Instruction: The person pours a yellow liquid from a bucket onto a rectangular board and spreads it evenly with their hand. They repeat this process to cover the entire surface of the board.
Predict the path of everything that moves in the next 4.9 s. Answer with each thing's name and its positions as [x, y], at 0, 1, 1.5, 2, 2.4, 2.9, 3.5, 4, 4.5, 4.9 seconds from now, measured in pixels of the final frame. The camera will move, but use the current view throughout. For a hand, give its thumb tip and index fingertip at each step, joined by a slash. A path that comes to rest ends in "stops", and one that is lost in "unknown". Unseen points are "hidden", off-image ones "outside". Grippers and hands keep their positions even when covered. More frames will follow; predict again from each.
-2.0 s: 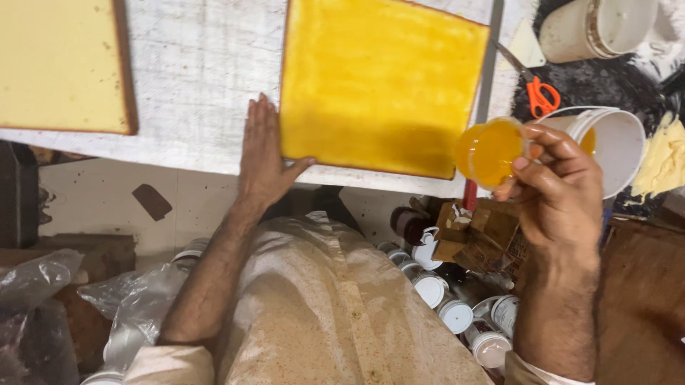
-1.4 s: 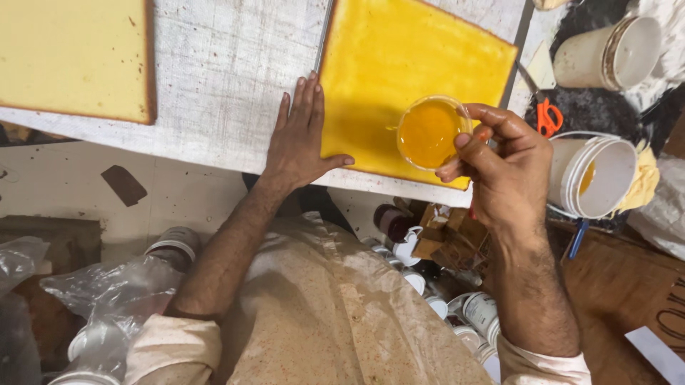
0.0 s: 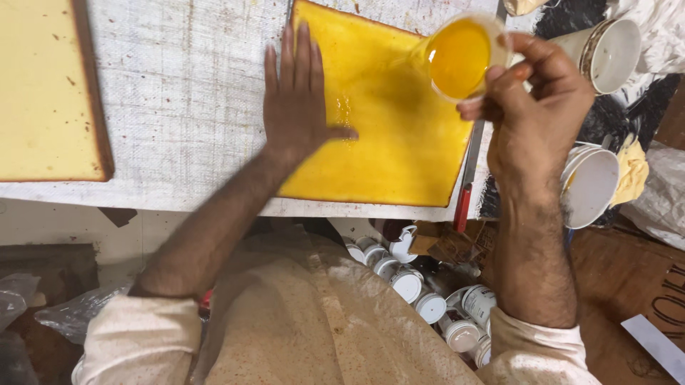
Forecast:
small clear plastic cup: [464, 58] [540, 94] [550, 84] [541, 162] [580, 90] [528, 203] [512, 228] [425, 217] [372, 175] [428, 200]
left hand: [357, 137]/[312, 43] [415, 136]/[403, 37] [422, 143]/[396, 53] [432, 238]/[435, 160] [465, 144]/[461, 51] [409, 278]/[425, 212] [409, 255]/[416, 184] [327, 216]/[279, 146] [323, 224]/[283, 145] [153, 96]/[44, 33]
right hand: [497, 71]/[502, 43] [565, 108]/[578, 84] [571, 104]/[588, 82] [563, 171]/[575, 155] [595, 110]/[614, 94] [545, 218]/[563, 206] [525, 243]/[542, 234] [438, 230]/[453, 222] [382, 191]/[397, 187] [425, 221]/[431, 231]

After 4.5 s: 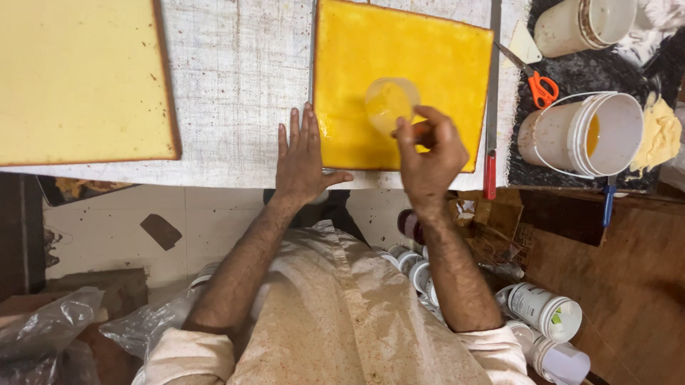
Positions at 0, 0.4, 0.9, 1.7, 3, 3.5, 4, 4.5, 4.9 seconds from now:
small clear plastic cup: [392, 106] [444, 110] [464, 124] hidden [506, 140] [431, 68] [468, 2] [460, 44] [511, 23]
left hand: [353, 180]/[310, 112] [204, 72]/[124, 31] [190, 96]/[98, 66] [616, 259]/[625, 189] [367, 169]/[319, 109] [366, 142]/[317, 76] [375, 77]/[329, 1] [391, 151]/[342, 85] [403, 99]/[373, 16]
right hand: [403, 120]/[415, 111] [445, 133]/[451, 135] [484, 141]/[488, 139] [605, 160]/[605, 143] [535, 141]/[534, 115] [463, 65]/[460, 39] [499, 0]/outside [492, 44]/[491, 20] [539, 23]/outside

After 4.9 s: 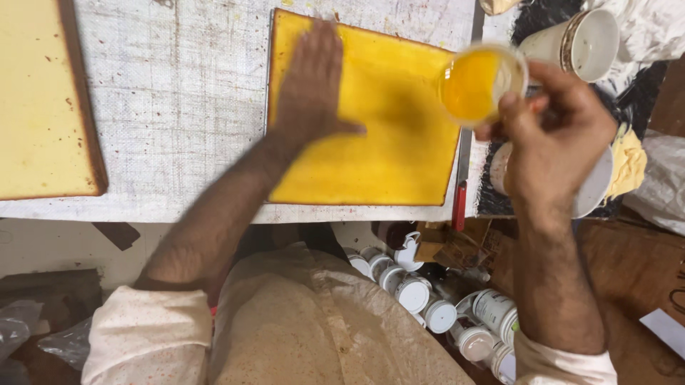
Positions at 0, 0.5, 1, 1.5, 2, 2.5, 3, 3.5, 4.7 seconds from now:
small clear plastic cup: [482, 83] [470, 90] [506, 173] [539, 89] [551, 64] [487, 204] [510, 77] [443, 33] [555, 190]
left hand: [365, 135]/[336, 38] [369, 174]/[328, 92] [403, 233]/[397, 150] [421, 145]/[406, 51] [438, 143]/[420, 56] [312, 227]/[311, 178] [49, 109]/outside [54, 109]/outside [411, 175]/[386, 110]
right hand: [512, 90]/[518, 61] [504, 101]/[512, 81] [530, 174]/[540, 160] [563, 106]/[579, 97] [574, 73]/[591, 65] [506, 209]/[518, 205] [513, 89]/[526, 88] [452, 57]/[460, 68] [576, 214]/[579, 210]

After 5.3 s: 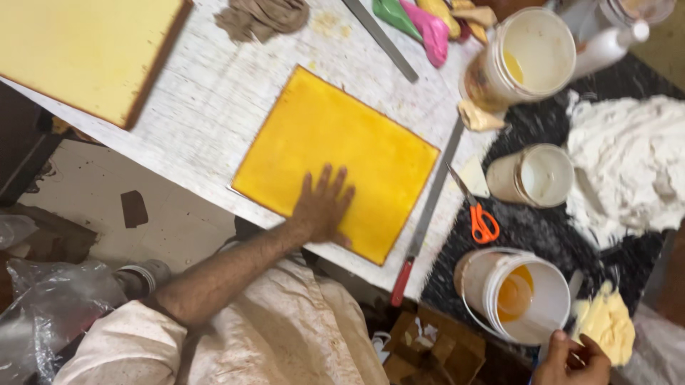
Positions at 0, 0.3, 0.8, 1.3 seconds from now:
brown cloth rag: [262, 16] [262, 16] [272, 22] [250, 147]
left hand: [354, 240]/[353, 184] [333, 108]/[326, 63] [278, 28]/[284, 38] [259, 166]/[230, 129]
right hand: [556, 330]/[577, 341] [458, 294]/[478, 280] [301, 216]/[313, 199] [255, 166]/[258, 151]

